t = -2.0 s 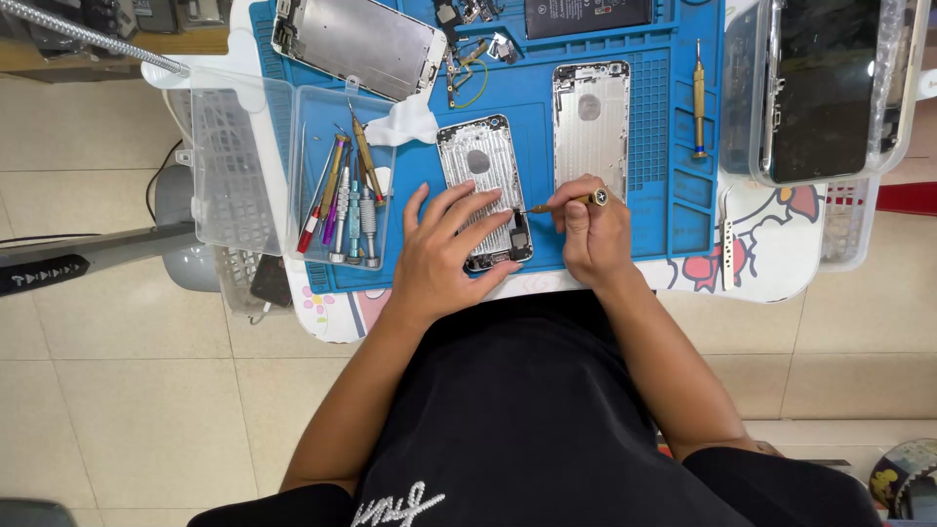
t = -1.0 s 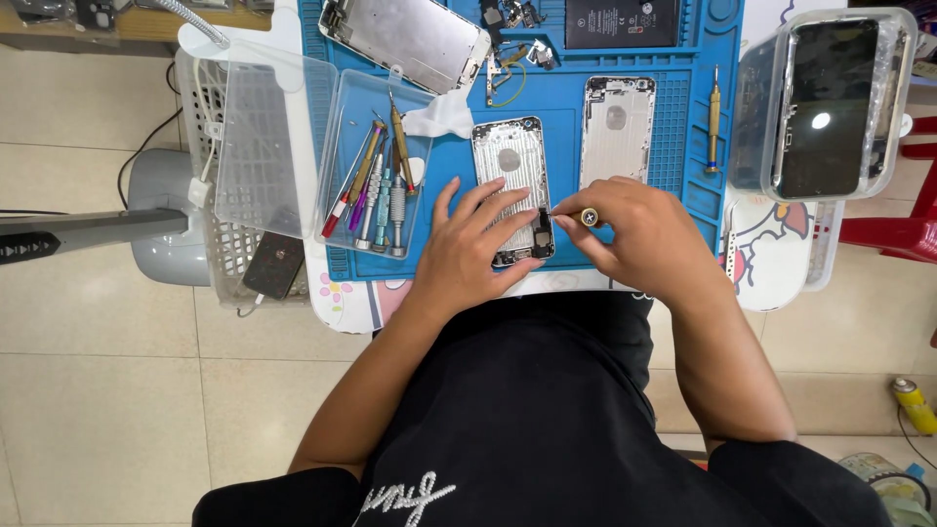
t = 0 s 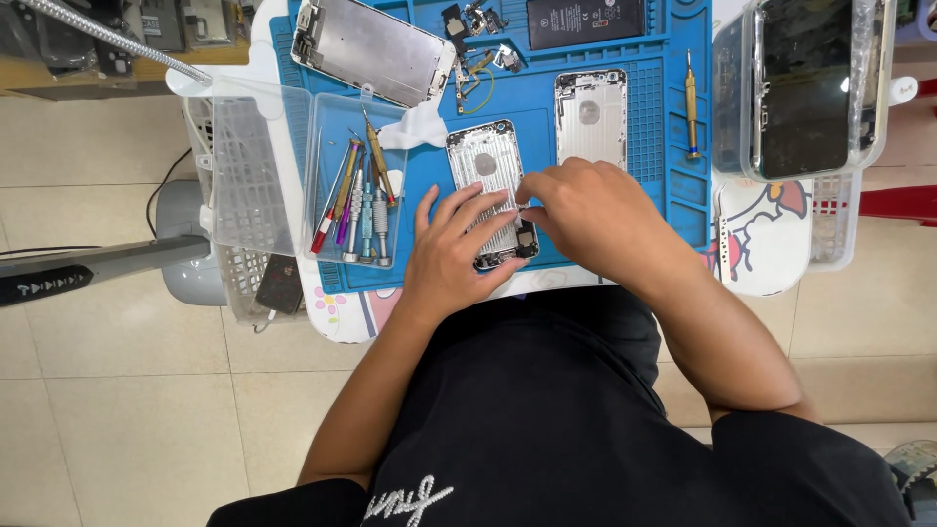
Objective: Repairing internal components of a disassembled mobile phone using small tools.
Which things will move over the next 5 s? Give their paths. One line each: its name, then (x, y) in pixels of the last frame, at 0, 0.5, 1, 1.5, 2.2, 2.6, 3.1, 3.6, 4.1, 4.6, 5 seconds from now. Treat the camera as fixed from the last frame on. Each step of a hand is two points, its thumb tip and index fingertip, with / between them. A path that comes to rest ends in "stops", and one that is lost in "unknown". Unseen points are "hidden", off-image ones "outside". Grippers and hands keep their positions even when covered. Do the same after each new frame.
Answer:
gold precision screwdriver: (533, 206) (533, 207) (583, 177) (578, 202) (562, 201) (550, 206) (544, 204) (537, 203) (531, 201) (576, 192) (574, 199)
right hand: (527, 214)/(533, 200) (532, 217)/(521, 183) (577, 180)/(577, 167) (579, 198)/(572, 195) (555, 195)/(555, 199) (535, 214)/(543, 208) (519, 202)/(550, 197) (531, 207)/(527, 200) (540, 209)/(530, 195) (551, 200)/(553, 183) (570, 189)/(569, 193)

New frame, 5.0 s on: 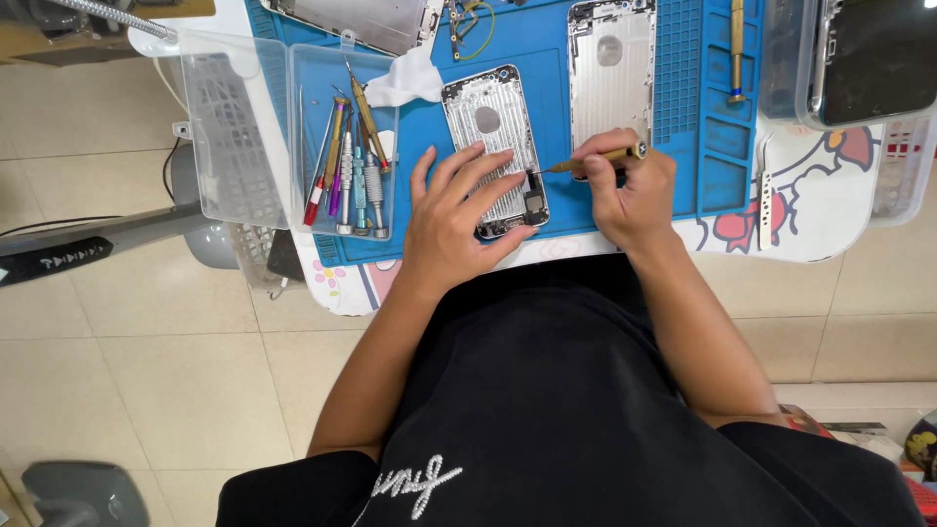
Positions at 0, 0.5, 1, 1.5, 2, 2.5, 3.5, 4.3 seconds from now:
gold precision screwdriver: (591, 161) (591, 161) (588, 160) (573, 172) (548, 174) (555, 171) (584, 163) (619, 185)
right hand: (586, 149)/(586, 154) (576, 153)/(580, 156) (575, 152)/(579, 154) (553, 181)/(558, 168) (539, 182)/(537, 166) (529, 184)/(550, 162) (568, 175)/(550, 133) (607, 175)/(637, 152)

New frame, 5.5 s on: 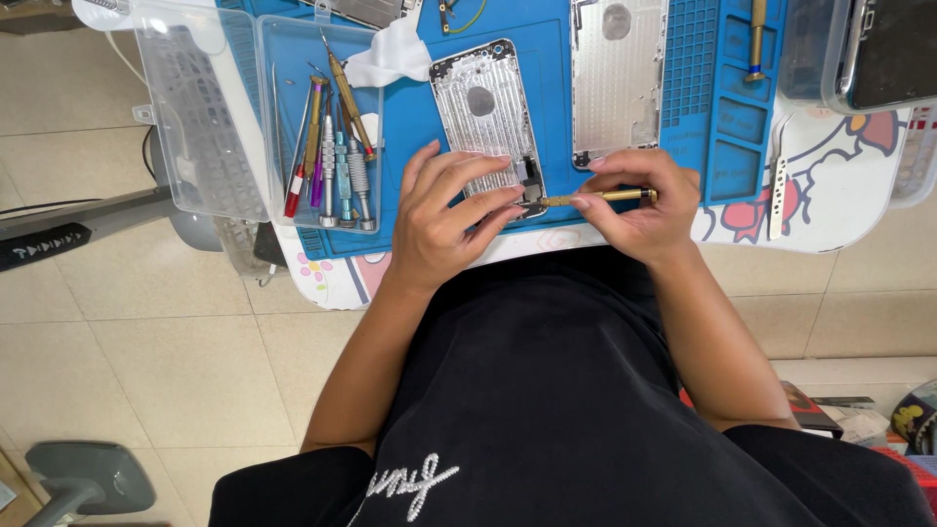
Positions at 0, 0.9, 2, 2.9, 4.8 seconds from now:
gold precision screwdriver: (589, 198) (606, 183) (610, 180) (618, 171) (571, 181)
left hand: (520, 214)/(517, 195) (507, 195)/(509, 176) (521, 234)/(529, 187) (518, 235)/(528, 186) (525, 216)/(514, 165)
right hand: (577, 189)/(606, 164) (595, 164)/(622, 146) (600, 159)/(628, 140) (614, 149)/(643, 139) (573, 181)/(563, 174)

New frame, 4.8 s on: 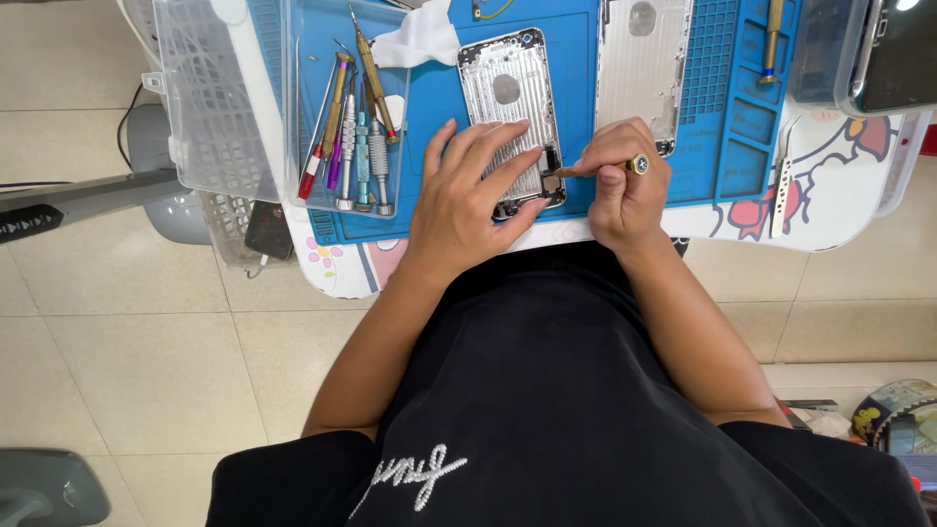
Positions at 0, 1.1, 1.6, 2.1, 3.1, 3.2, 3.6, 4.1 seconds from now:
gold precision screwdriver: (596, 170) (566, 168) hidden hidden hidden hidden hidden (632, 167)
right hand: (601, 168)/(585, 164) (568, 162)/(589, 156) (572, 185)/(536, 155) (551, 182)/(534, 145) (554, 183)/(520, 140) (560, 183)/(517, 141) (589, 186)/(523, 147) (619, 184)/(601, 114)

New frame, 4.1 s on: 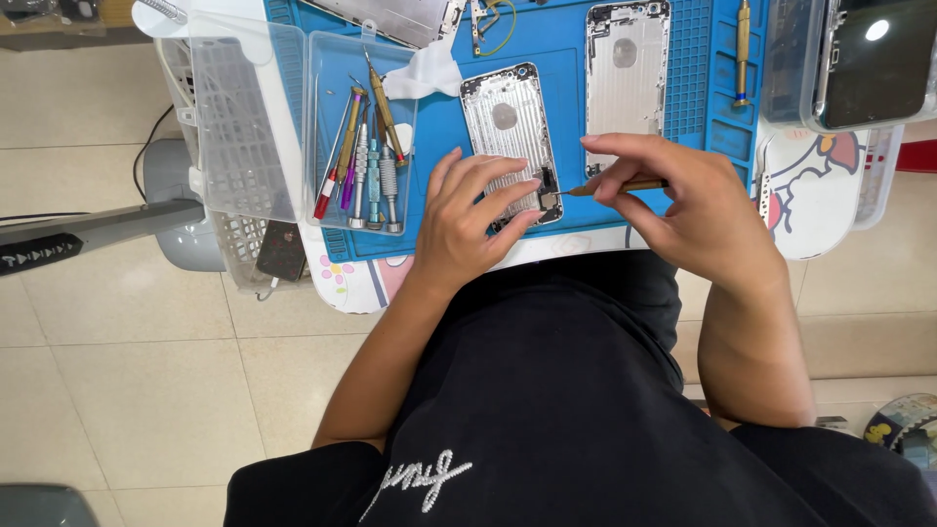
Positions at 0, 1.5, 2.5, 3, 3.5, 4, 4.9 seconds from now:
gold precision screwdriver: (615, 187) (615, 193) (611, 192) (616, 185) (627, 166) (609, 195) (633, 162)
left hand: (536, 215)/(533, 183) (515, 201)/(528, 186) stops
right hand: (604, 203)/(585, 141) (608, 175)/(649, 155) (603, 173)/(635, 152) (611, 165)/(647, 150) (627, 169)/(665, 141) (610, 197)/(642, 168) (662, 182)/(636, 150)

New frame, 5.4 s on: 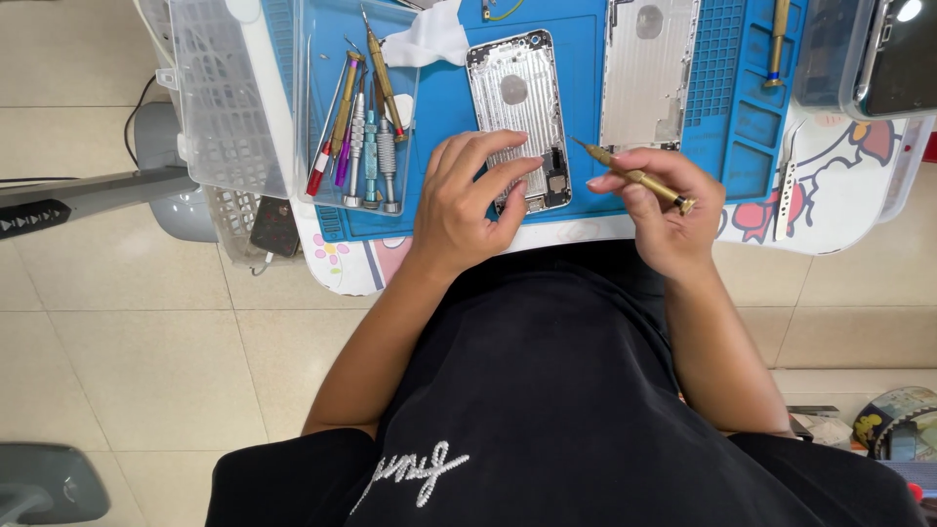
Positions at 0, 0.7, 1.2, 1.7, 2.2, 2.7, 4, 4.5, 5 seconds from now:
gold precision screwdriver: (635, 176) (613, 183) (605, 187) (611, 191) (603, 209) (596, 214) (580, 206) hidden hidden
right hand: (626, 192)/(625, 152) (603, 180)/(591, 184) (585, 186)/(587, 188) (587, 193)/(597, 185) (579, 213)/(583, 188) (582, 225)/(600, 209) (585, 221)/(577, 193) (591, 223)/(574, 197) (606, 219)/(579, 195)

